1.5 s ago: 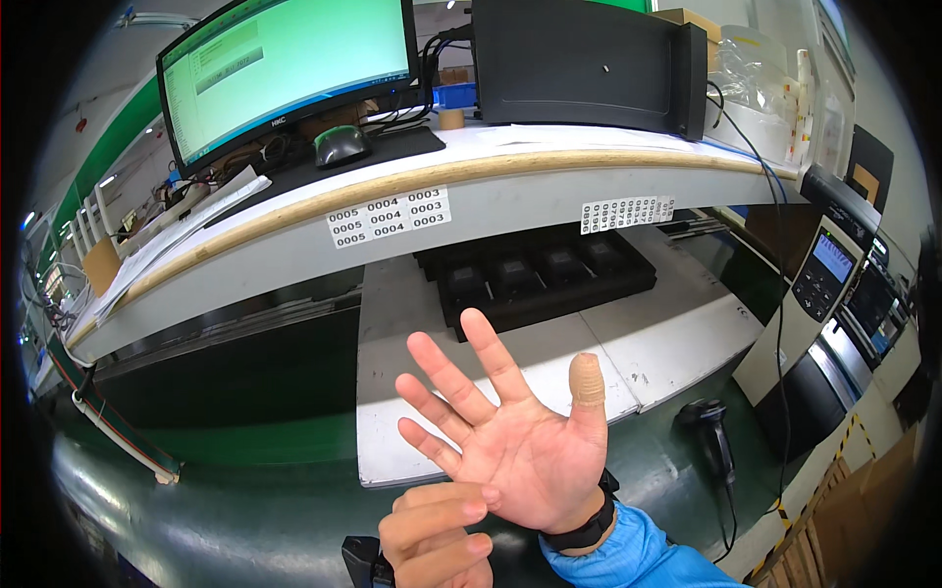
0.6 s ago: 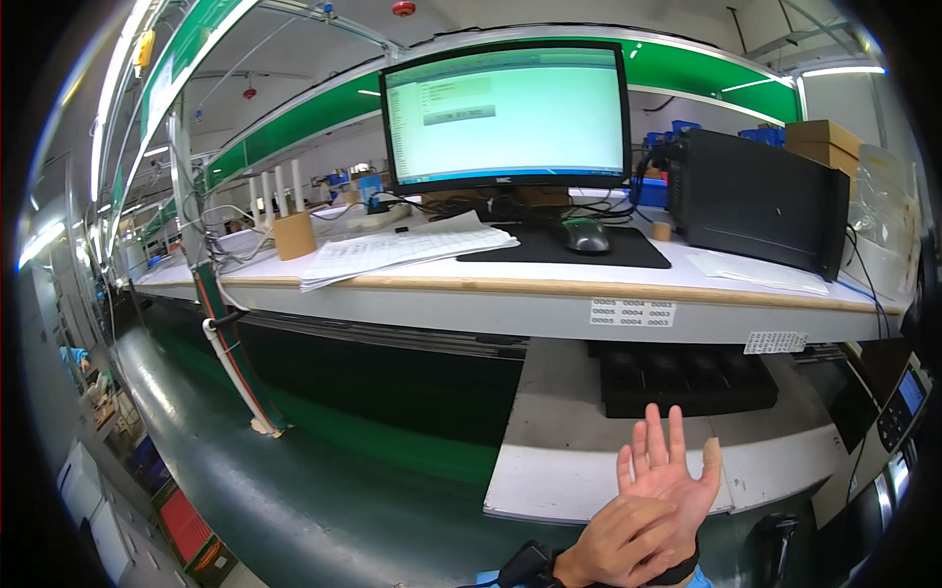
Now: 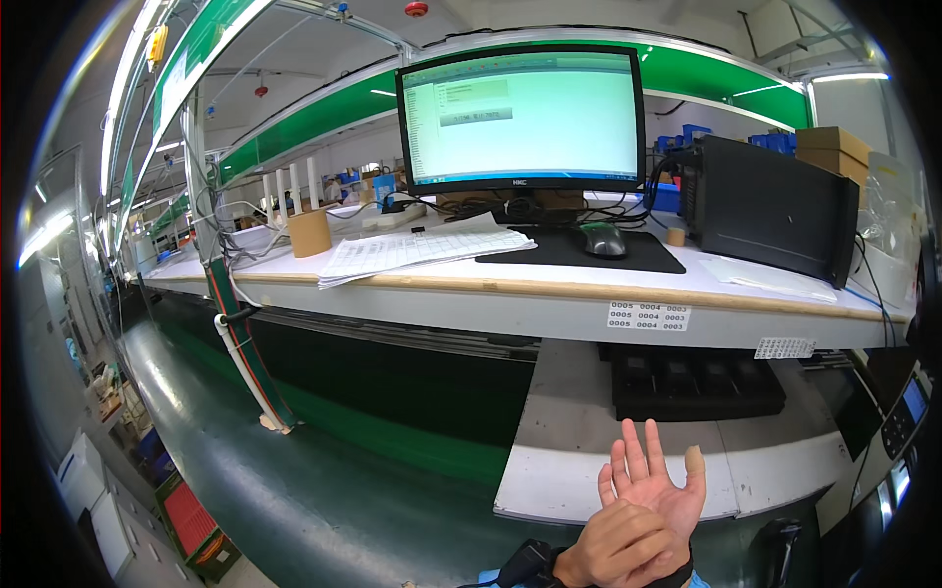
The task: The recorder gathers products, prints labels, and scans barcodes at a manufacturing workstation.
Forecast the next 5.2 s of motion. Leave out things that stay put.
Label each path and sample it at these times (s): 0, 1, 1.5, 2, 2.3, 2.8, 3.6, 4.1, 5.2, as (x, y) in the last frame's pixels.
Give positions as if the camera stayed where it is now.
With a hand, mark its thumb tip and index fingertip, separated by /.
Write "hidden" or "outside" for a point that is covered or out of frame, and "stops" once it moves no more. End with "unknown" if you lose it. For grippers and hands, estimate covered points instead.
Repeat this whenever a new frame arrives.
left hand: (675, 553)/(667, 542) (675, 541)/(664, 538) (677, 534)/(672, 527) (672, 548)/(666, 533) (685, 542)/(681, 512) (663, 520)/(669, 495) (656, 521)/(660, 513) (662, 517)/(669, 509) (313, 348)/(329, 345)
right hand: (699, 444)/(649, 423) (708, 448)/(665, 425) (693, 450)/(670, 430) (699, 464)/(670, 438) (740, 479)/(699, 439) (704, 522)/(630, 459) (667, 519)/(628, 492) (681, 505)/(650, 479) outside/(511, 587)

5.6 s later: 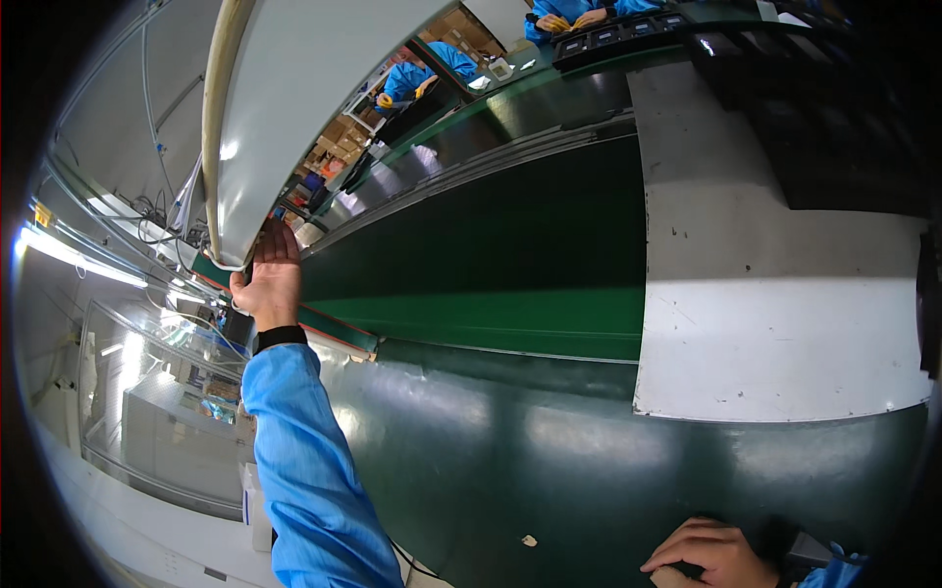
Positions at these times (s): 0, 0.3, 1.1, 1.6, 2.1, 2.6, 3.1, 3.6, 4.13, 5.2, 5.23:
left hand: (234, 270)/(261, 226) (228, 273)/(259, 233) (215, 275)/(247, 230) (209, 270)/(245, 233) (250, 259)/(257, 246) (249, 241)/(250, 236) (388, 302)/(397, 293) (729, 504)/(728, 490) (757, 429)/(757, 424) (741, 432)/(747, 438) (741, 432)/(747, 437)
right hand: (665, 566)/(662, 566) (664, 570)/(662, 567) (663, 570)/(662, 568) (666, 574)/(662, 573) (668, 575)/(665, 573) (668, 572)/(665, 572) (667, 570)/(663, 571) (754, 456)/(746, 448) (774, 432)/(757, 436) (742, 454)/(733, 458) (742, 452)/(733, 457)

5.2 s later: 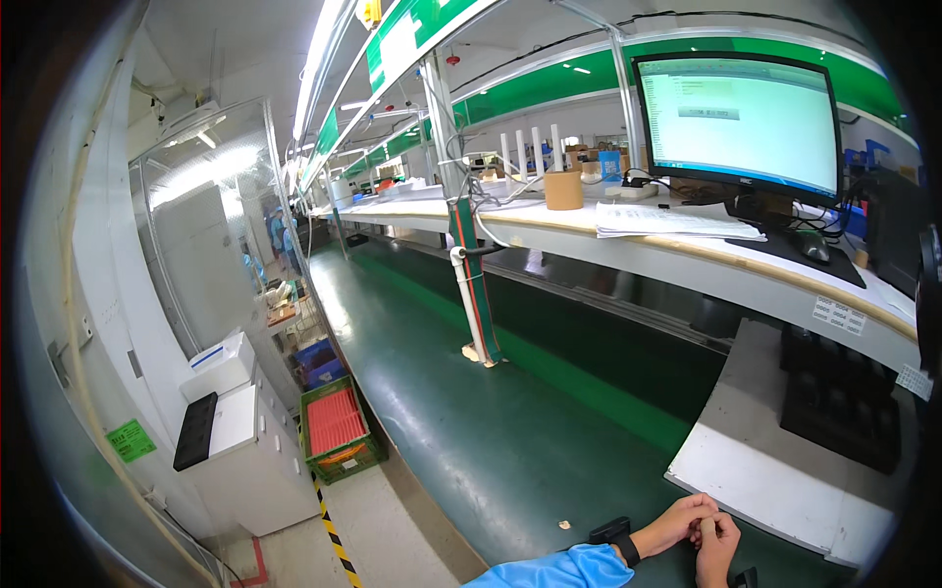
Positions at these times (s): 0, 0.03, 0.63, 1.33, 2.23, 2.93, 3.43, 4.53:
left hand: (711, 508)/(712, 514) (711, 508)/(713, 513) (707, 511)/(717, 507) (699, 516)/(710, 507) (687, 494)/(698, 501) (690, 503)/(689, 508) (691, 506)/(697, 503) (688, 481)/(673, 513)
right hand: (709, 518)/(700, 523) (709, 518)/(701, 523) (707, 516)/(704, 513) (698, 524)/(704, 508) (684, 523)/(689, 510) (687, 523)/(690, 513) stops

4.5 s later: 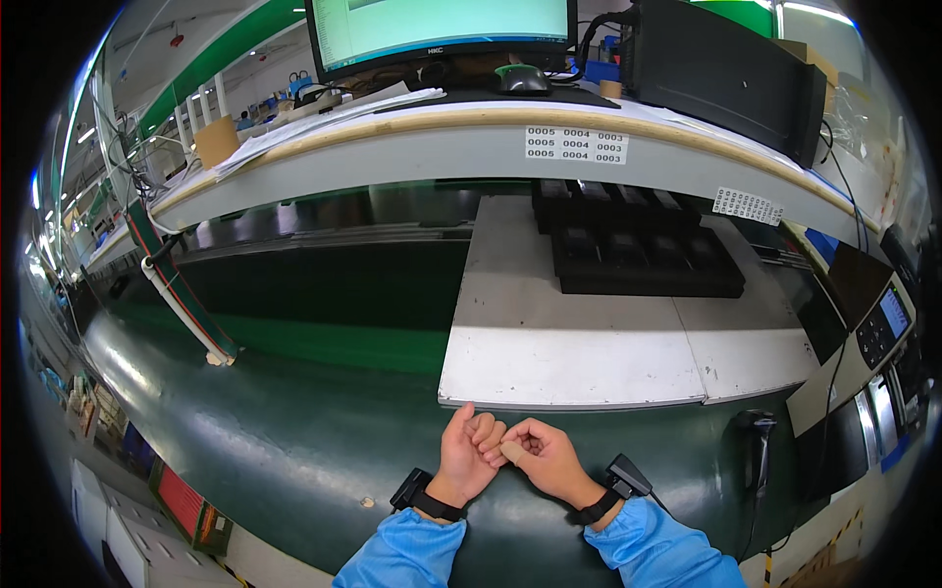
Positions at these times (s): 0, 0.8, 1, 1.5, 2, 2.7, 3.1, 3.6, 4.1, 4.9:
left hand: (468, 401)/(473, 442) (492, 415)/(496, 432) (506, 427)/(511, 428) (507, 427)/(516, 428) (508, 427)/(518, 429) (519, 439)/(517, 442) (516, 439)/(518, 440) (516, 434)/(518, 439) (522, 440)/(512, 444) (518, 448)/(532, 435)
right hand: (505, 448)/(505, 443) (508, 439)/(508, 443) (518, 428)/(514, 441) (515, 431)/(513, 443) (515, 433)/(513, 443) (506, 443)/(520, 451) (504, 444)/(518, 451) (513, 435)/(520, 452) (508, 441)/(523, 454) (516, 435)/(520, 451)

